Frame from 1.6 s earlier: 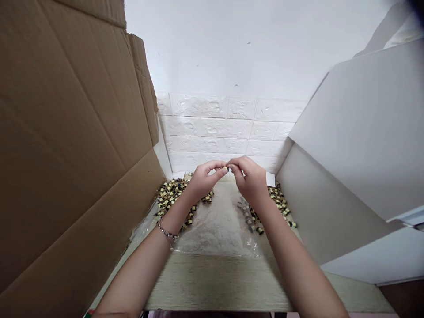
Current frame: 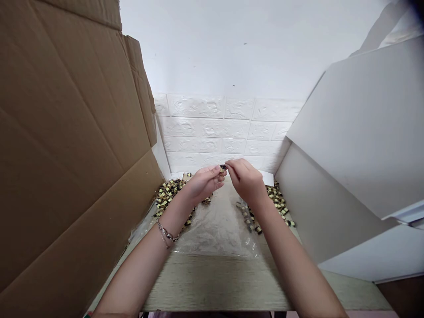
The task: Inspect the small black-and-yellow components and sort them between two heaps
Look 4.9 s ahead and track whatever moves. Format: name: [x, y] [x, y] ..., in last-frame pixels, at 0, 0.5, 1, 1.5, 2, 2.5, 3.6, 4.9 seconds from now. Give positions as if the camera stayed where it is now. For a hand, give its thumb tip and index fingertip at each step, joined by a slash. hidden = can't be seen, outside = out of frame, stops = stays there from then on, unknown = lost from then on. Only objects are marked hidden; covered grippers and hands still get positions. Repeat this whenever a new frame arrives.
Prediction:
left hand: [221, 166]/[225, 171] [219, 166]/[223, 169] [222, 165]/[224, 167] [219, 167]/[219, 162] [220, 169]/[219, 162] [221, 169]/[219, 162] [221, 164]/[224, 169] [224, 165]/[229, 171]

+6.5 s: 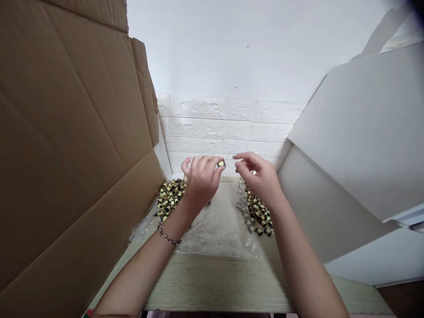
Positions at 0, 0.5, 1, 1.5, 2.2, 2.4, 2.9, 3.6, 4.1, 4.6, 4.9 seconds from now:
small black-and-yellow component with wire leads: [221, 163] [226, 167] [226, 167] [224, 166] [225, 166] [228, 169] [232, 170] [223, 178] [224, 167] stops
left hand: [223, 167]/[223, 162] [228, 172]/[228, 165] [227, 172]/[227, 165] [226, 170]/[226, 164] [227, 171]/[227, 165] [230, 173]/[231, 167] [233, 173]/[235, 170] [226, 181]/[222, 184] [225, 171]/[225, 166] [227, 169]/[228, 166] [227, 170]/[229, 164]
right hand: [237, 165]/[232, 162] [240, 164]/[233, 152] [237, 166]/[232, 157] [239, 164]/[236, 167] [245, 160]/[249, 171] [240, 161]/[244, 173] [240, 160]/[243, 176] [224, 174]/[229, 183] [231, 164]/[236, 176] stops

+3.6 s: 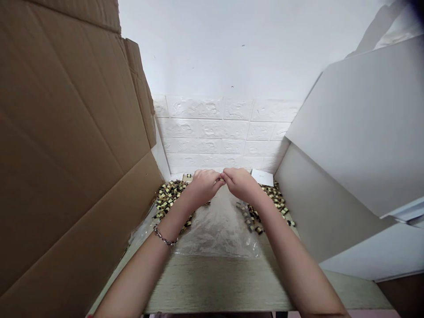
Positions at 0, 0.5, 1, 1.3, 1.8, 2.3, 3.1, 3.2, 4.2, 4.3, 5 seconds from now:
small black-and-yellow component with wire leads: [222, 178] [222, 167] [223, 167] [224, 167] [224, 166] [222, 167] [223, 179] [223, 185] [224, 168] [223, 168] [229, 170]
left hand: [225, 181]/[220, 184] [223, 171]/[223, 166] [225, 169]/[226, 166] [225, 170]/[227, 164] [224, 166]/[229, 165] [220, 165]/[223, 170] [224, 178]/[227, 184] [223, 185]/[224, 188] [225, 172]/[225, 168] [226, 172]/[226, 167] [227, 170]/[233, 170]
right hand: [222, 174]/[227, 183] [229, 164]/[235, 176] [232, 161]/[238, 176] [230, 163]/[237, 179] [227, 167]/[232, 180] [229, 164]/[235, 179] [225, 169]/[234, 182] [222, 175]/[232, 186] [229, 166]/[237, 179] [230, 166]/[239, 180] [236, 164]/[243, 180]

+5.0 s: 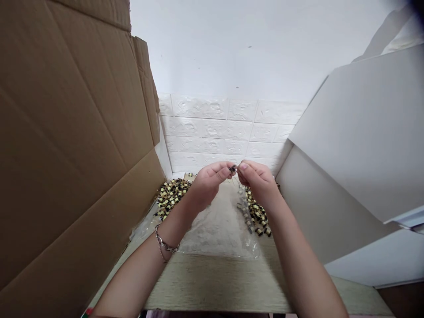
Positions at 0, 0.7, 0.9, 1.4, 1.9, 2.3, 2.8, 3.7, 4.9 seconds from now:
small black-and-yellow component with wire leads: [233, 170] [227, 167] [229, 168] [228, 168] [227, 166] [228, 167] [225, 164] [229, 167] [234, 177]
left hand: [231, 169]/[237, 170] [225, 165]/[233, 167] [227, 167]/[233, 169] [225, 166]/[230, 172] [226, 165]/[230, 170] [226, 165]/[229, 172] [222, 163]/[225, 166] [231, 168]/[234, 166] [234, 175]/[236, 180]
right hand: [240, 164]/[247, 180] [237, 166]/[233, 167] [238, 166]/[232, 168] [240, 167]/[232, 171] [238, 168]/[229, 167] [237, 168]/[229, 168] [235, 165]/[232, 167] [237, 165]/[247, 178] [242, 166]/[254, 177]

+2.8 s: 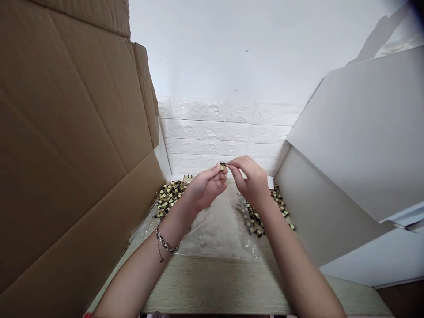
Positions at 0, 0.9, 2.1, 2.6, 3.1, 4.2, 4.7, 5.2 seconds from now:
small black-and-yellow component with wire leads: [223, 166] [228, 169] [233, 179] [231, 177] [229, 179] [224, 169] [225, 169] [227, 174]
left hand: [221, 165]/[224, 168] [230, 170]/[232, 168] [232, 177]/[234, 182] [231, 176]/[233, 181] [229, 178]/[232, 184] [223, 167]/[226, 172] [225, 168]/[229, 172] [230, 177]/[231, 173]
right hand: [234, 167]/[231, 169] [235, 166]/[245, 179] [240, 168]/[252, 179] [236, 168]/[246, 180] [229, 170]/[234, 181] [233, 168]/[227, 168] [232, 170]/[227, 170] [235, 171]/[231, 164]

